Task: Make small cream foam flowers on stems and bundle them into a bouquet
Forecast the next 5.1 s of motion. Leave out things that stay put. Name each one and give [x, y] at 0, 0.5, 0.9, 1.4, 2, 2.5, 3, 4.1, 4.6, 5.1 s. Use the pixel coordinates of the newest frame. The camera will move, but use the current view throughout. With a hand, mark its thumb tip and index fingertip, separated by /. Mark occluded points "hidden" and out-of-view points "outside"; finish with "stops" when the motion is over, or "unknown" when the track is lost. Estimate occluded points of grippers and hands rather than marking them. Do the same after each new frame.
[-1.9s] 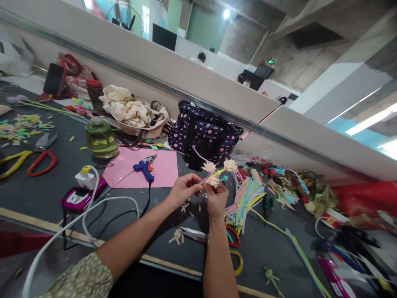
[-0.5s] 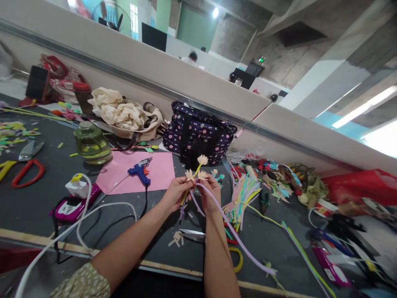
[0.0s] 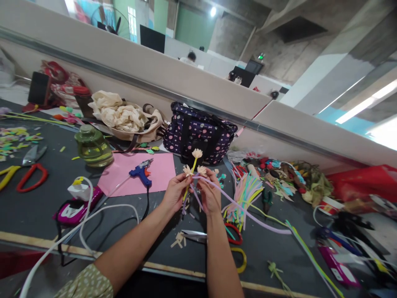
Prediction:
bunch of cream foam flowers on yellow and purple stems: [193, 172] [194, 173] [197, 176] [195, 176] [191, 171] [196, 183] [196, 190] [153, 173] [174, 172] [177, 174]
green-handled pliers: [267, 199] [267, 199] [267, 199] [267, 199] [267, 199] [267, 199] [267, 199] [267, 199] [265, 207] [286, 182]
left hand: [194, 179]/[192, 178] [196, 180]/[195, 178] [197, 183]/[197, 182] [198, 183]/[195, 184] [193, 177]/[187, 177] [194, 193]/[191, 192] [196, 198]/[191, 196] [157, 183]/[152, 182] [175, 184]/[170, 182] [180, 183]/[177, 182]
right hand: [200, 180]/[205, 171] [200, 182]/[205, 169] [205, 186]/[203, 177] [205, 186]/[199, 184] [323, 250]/[327, 248] [203, 183]/[205, 184] [200, 187]/[201, 193] [243, 235]/[239, 231] [260, 190]/[270, 191] [277, 180]/[275, 178]

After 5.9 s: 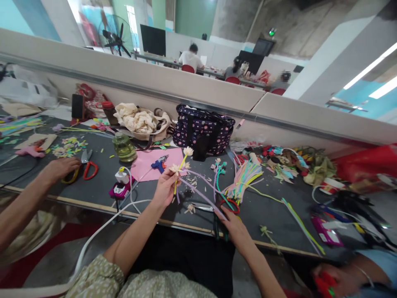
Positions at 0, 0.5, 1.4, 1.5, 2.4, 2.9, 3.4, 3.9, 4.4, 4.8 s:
bunch of cream foam flowers on yellow and purple stems: [181, 167] [178, 172] [174, 172] [176, 172] [182, 173] [184, 174] [184, 175] [179, 172] stops
green-handled pliers: [219, 222] [222, 215] [200, 202] [196, 203] [198, 209] [199, 207] [204, 200] [210, 207] [193, 215] [197, 211]
left hand: [179, 175]/[176, 173] [179, 180]/[176, 178] [178, 181]/[174, 180] [177, 182]/[175, 183] [180, 186]/[180, 186] [181, 186]/[181, 186] [182, 187]/[179, 188] [179, 184]/[177, 185] stops
right hand: [228, 222]/[216, 211] [220, 219]/[227, 210] [197, 219]/[198, 211] [197, 223]/[197, 212] [200, 231]/[200, 214] [205, 228]/[201, 213] [219, 219]/[210, 210] [211, 224]/[211, 210] [196, 234]/[195, 219] [204, 231]/[199, 217]

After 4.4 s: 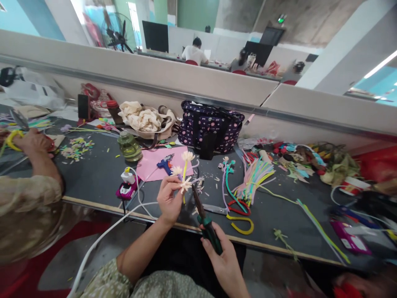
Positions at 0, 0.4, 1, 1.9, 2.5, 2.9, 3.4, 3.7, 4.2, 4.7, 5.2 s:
bunch of cream foam flowers on yellow and purple stems: [185, 174] [186, 175] [187, 174] [194, 179] [197, 181] [197, 185] [197, 187] [198, 188] [197, 191] [200, 192] [201, 200]
green-handled pliers: [205, 222] [209, 219] [218, 217] [215, 211] [217, 218] [215, 220] [220, 220] [219, 220] [225, 214] [225, 218] [224, 219]
left hand: [185, 188]/[184, 188] [186, 188]/[185, 189] [186, 186]/[184, 187] [186, 189]/[187, 190] [186, 190]/[188, 191] [188, 193]/[189, 194] [189, 194]/[189, 195] [189, 196]/[189, 196] [189, 196]/[186, 197] [191, 197]/[189, 199] [192, 201]/[190, 204]
right hand: [206, 240]/[205, 223] [215, 236]/[209, 222] [221, 234]/[218, 217] [230, 230]/[219, 217] [220, 234]/[218, 218] [224, 238]/[217, 224] [233, 240]/[222, 220] [233, 240]/[221, 221] [241, 232]/[230, 221] [239, 238]/[228, 220] [242, 238]/[227, 222]

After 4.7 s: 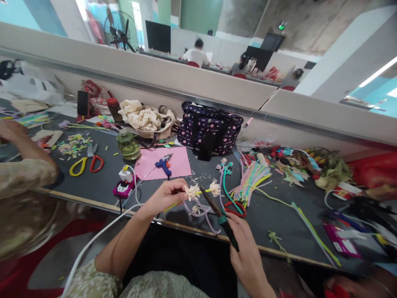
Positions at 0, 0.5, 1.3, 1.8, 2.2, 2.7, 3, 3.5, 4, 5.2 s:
bunch of cream foam flowers on yellow and purple stems: [198, 192] [199, 200] [192, 178] [196, 179] [196, 181] [197, 184] [196, 183] [193, 179] [192, 180] [189, 176]
green-handled pliers: [221, 219] [220, 220] [223, 218] [220, 219] [220, 220] [217, 224] [221, 225] [216, 220] [220, 215] [207, 218]
left hand: [189, 196]/[187, 199] [190, 200]/[187, 203] [189, 185]/[188, 187] [191, 189]/[190, 190] [191, 190]/[190, 191] [188, 189]/[191, 191] [188, 188]/[188, 189] [186, 189]/[186, 189] [185, 194]/[190, 191] [183, 190]/[184, 189]
right hand: [235, 239]/[224, 220] [238, 238]/[223, 223] [238, 241]/[226, 221] [235, 240]/[222, 220] [237, 240]/[223, 222] [226, 242]/[219, 226] [226, 242]/[221, 224] [229, 240]/[218, 223] [233, 235]/[223, 220] [218, 239]/[210, 221]

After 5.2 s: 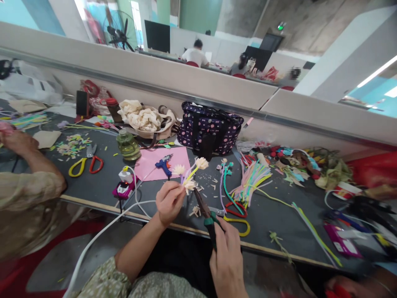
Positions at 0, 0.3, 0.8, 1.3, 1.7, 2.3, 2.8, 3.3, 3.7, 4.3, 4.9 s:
bunch of cream foam flowers on yellow and purple stems: [190, 176] [188, 174] [189, 176] [191, 178] [193, 178] [194, 175] [194, 173] [192, 173] [189, 166] [188, 170] [196, 182]
green-handled pliers: [208, 219] [209, 217] [210, 219] [212, 216] [219, 210] [214, 212] [210, 214] [211, 216] [213, 223] [230, 222] [219, 210]
left hand: [184, 191]/[185, 190] [182, 188]/[182, 187] [183, 187]/[182, 187] [184, 190]/[185, 190] [187, 190]/[187, 190] [189, 187]/[190, 186] [187, 186]/[188, 185] [186, 186]/[187, 185] [185, 174]/[183, 173] [185, 176]/[181, 176] [188, 187]/[188, 186]
right hand: [220, 240]/[211, 223] [223, 241]/[211, 221] [215, 238]/[214, 219] [227, 236]/[216, 219] [235, 229]/[224, 214] [226, 229]/[220, 217] [227, 238]/[214, 217] [227, 241]/[214, 219] [221, 239]/[219, 224] [230, 247]/[228, 225] [237, 222]/[225, 214]

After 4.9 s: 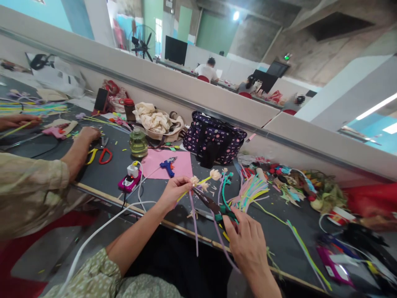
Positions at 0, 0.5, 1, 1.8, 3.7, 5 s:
bunch of cream foam flowers on yellow and purple stems: [200, 182] [204, 185] [203, 186] [198, 176] [180, 159] [204, 165]
green-handled pliers: [218, 211] [220, 209] [218, 213] [216, 216] hidden [232, 176]
left hand: [193, 186]/[192, 186] [196, 187]/[194, 188] [196, 186]/[195, 187] [195, 183]/[193, 183] [180, 164]/[177, 164] [203, 173]/[202, 175]
right hand: [234, 224]/[223, 216] [237, 223]/[227, 215] [236, 235]/[222, 216] [226, 240]/[219, 220] unknown

